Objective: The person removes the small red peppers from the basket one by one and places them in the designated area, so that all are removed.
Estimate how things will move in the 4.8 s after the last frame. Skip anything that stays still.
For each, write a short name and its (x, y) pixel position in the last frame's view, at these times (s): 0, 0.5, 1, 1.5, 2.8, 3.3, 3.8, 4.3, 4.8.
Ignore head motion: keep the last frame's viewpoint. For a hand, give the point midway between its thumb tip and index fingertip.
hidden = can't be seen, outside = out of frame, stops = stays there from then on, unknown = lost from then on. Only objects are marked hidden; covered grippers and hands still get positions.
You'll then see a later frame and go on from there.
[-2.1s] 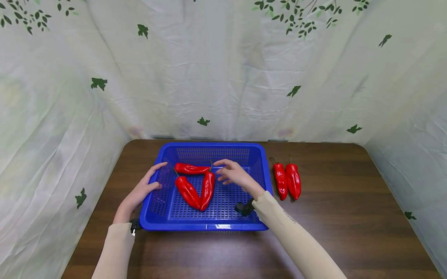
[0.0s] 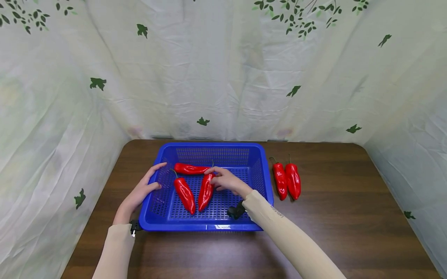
glossy red pepper: (206, 191) (209, 186) (211, 181) (215, 176) (237, 174) (245, 173) (255, 172) (266, 172) (275, 174)
right hand: (201, 178) (205, 171) (207, 166) (211, 163) (231, 160) (239, 159) (249, 158) (260, 158) (270, 158)

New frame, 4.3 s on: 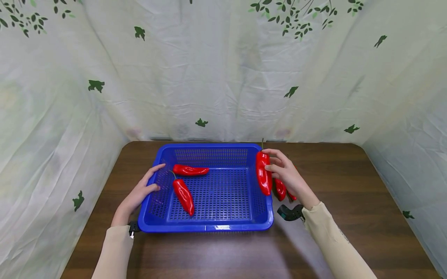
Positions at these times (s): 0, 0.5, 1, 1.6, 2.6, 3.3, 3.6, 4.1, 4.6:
glossy red pepper: (264, 173) (273, 174) (281, 175) (288, 175) (303, 176) (306, 180) (306, 182) stops
right hand: (258, 159) (268, 159) (276, 159) (284, 160) (299, 162) (302, 168) (300, 169) (298, 169) (302, 167)

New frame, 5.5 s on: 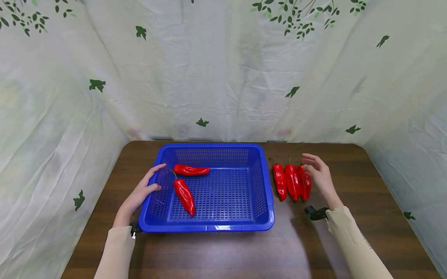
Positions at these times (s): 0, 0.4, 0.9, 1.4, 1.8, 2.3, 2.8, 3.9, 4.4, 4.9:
right hand: (298, 159) (287, 158) (272, 157) (257, 157) (245, 158) (230, 161) (218, 163) (197, 172) (189, 176) (181, 184)

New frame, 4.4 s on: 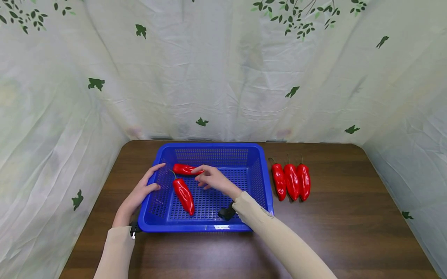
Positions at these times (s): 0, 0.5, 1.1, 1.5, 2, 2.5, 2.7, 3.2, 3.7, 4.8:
glossy red pepper: (184, 196) (184, 196) (184, 196) (184, 197) (181, 198) (186, 192) (190, 188) (204, 178) (215, 173) (240, 168)
right hand: (189, 176) (181, 184) (175, 187) (171, 190) (173, 190) (177, 183) (180, 179) (196, 171) (207, 165) (234, 159)

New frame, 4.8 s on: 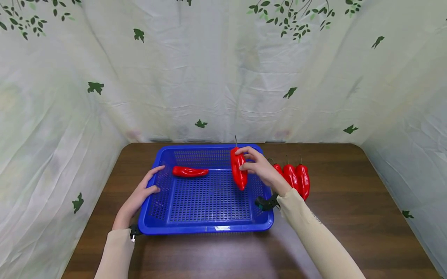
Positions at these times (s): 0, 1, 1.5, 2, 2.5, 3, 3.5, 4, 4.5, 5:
glossy red pepper: (239, 169) (262, 166) (269, 166) (274, 169) (281, 172) (288, 175) (297, 176) (306, 175) (313, 176) (318, 180)
right hand: (232, 160) (256, 157) (263, 157) (268, 159) (274, 161) (282, 164) (290, 164) (299, 163) (306, 164) (311, 168)

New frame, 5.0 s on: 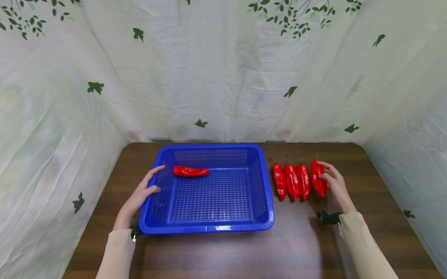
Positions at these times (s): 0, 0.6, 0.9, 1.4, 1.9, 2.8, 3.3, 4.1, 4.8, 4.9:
right hand: (311, 168) (312, 172) (310, 173) (310, 172) (314, 169) (299, 159) (284, 156) (257, 151) (231, 154) (228, 155)

